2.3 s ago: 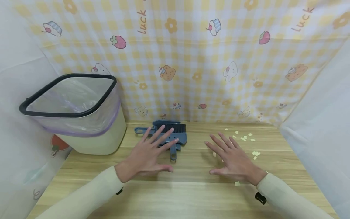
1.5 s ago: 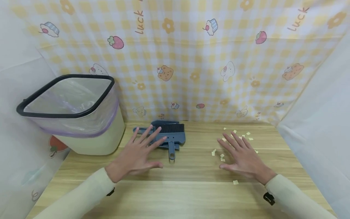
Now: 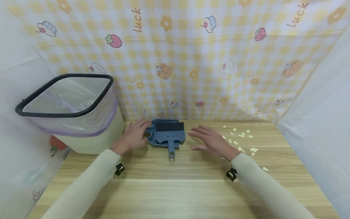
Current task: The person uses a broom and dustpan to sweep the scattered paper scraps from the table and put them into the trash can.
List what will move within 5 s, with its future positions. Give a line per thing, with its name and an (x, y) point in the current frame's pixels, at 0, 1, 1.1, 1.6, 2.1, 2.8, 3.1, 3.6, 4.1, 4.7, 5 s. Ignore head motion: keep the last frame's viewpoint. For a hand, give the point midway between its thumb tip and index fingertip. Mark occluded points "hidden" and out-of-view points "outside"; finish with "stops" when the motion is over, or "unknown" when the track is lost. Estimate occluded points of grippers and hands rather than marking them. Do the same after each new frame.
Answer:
blue dustpan: (155, 135) (155, 133) (156, 133) (156, 132) (156, 135) (157, 141) (157, 144) (159, 152) (160, 161) stops
blue hand brush with black bristles: (171, 135) (170, 133) (170, 133) (170, 133) (170, 136) (172, 142) (173, 145) (176, 152) (178, 160) (177, 163) (177, 163)
left hand: (146, 130) (146, 131) (146, 131) (148, 130) (147, 132) (148, 138) (149, 142) (152, 148) (154, 157) (152, 162) (152, 162)
right hand: (188, 142) (169, 145) (169, 145) (168, 143) (167, 146) (169, 154) (171, 159) (176, 168) (179, 176) (180, 181) (180, 180)

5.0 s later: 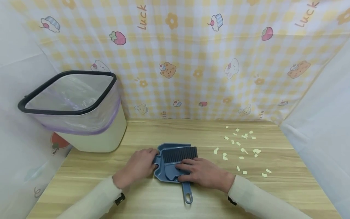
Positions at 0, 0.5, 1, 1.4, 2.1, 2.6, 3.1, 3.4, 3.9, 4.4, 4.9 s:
blue dustpan: (164, 164) (164, 163) (164, 163) (165, 162) (173, 163) stops
blue hand brush with black bristles: (180, 164) (180, 163) (180, 160) (179, 159) (191, 143) (218, 141) (241, 145) (249, 149) (248, 157) (237, 153) (225, 150)
right hand: (182, 180) (182, 179) (182, 175) (182, 173) (195, 152) (219, 139) (239, 142) (248, 147) (246, 154) (234, 150) (222, 147)

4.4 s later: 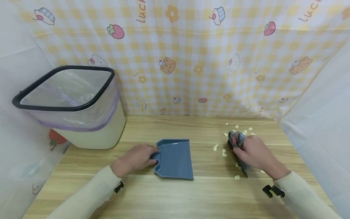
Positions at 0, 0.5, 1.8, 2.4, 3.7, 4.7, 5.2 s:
blue hand brush with black bristles: (237, 150) (225, 147) (229, 150) (237, 167) (235, 158) (216, 158) (205, 156)
small bunch of pale yellow paper scraps: (224, 153) (221, 155) (219, 160) (219, 160) (219, 160) (210, 158) (199, 157)
right hand: (234, 147) (222, 145) (230, 153) (233, 158) (230, 150) (211, 151) (201, 149)

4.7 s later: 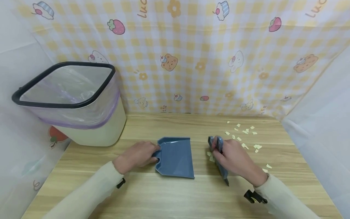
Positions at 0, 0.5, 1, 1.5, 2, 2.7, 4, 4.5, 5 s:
blue dustpan: (174, 158) (174, 157) (174, 157) (173, 157) (173, 157) (174, 158) (173, 158) (173, 151) (171, 141)
blue hand brush with black bristles: (218, 158) (206, 155) (199, 154) (192, 152) (193, 150) (215, 148) (226, 155) stops
small bunch of pale yellow paper scraps: (211, 157) (200, 156) (192, 155) (182, 157) (180, 158) (180, 158) (179, 159) (180, 153) (179, 143)
left hand: (154, 159) (155, 159) (155, 159) (155, 159) (155, 158) (155, 158) (154, 159) (152, 153) (149, 142)
right hand: (213, 151) (202, 148) (194, 146) (190, 144) (195, 140) (216, 139) (226, 144) stops

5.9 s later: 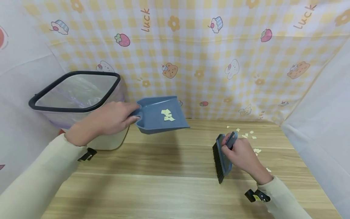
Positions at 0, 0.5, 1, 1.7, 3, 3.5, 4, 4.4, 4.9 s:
blue dustpan: (160, 114) (143, 98) (114, 87) (79, 85) (71, 77) (64, 71) (57, 64) (64, 66) (94, 79)
small bunch of pale yellow paper scraps: (168, 115) (152, 97) (125, 86) (89, 82) (92, 96) hidden hidden hidden hidden
left hand: (136, 117) (118, 99) (87, 89) (47, 94) (32, 75) unknown

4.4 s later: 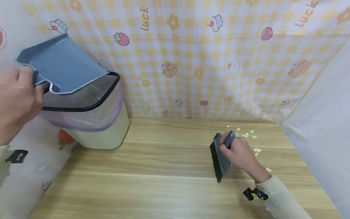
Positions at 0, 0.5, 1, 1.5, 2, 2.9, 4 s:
blue dustpan: (62, 65) (92, 79) (119, 93) (149, 115) (166, 136) (177, 155) (179, 157)
left hand: (26, 76) (58, 89) (86, 101) (122, 117) (143, 135) (159, 154) (161, 155)

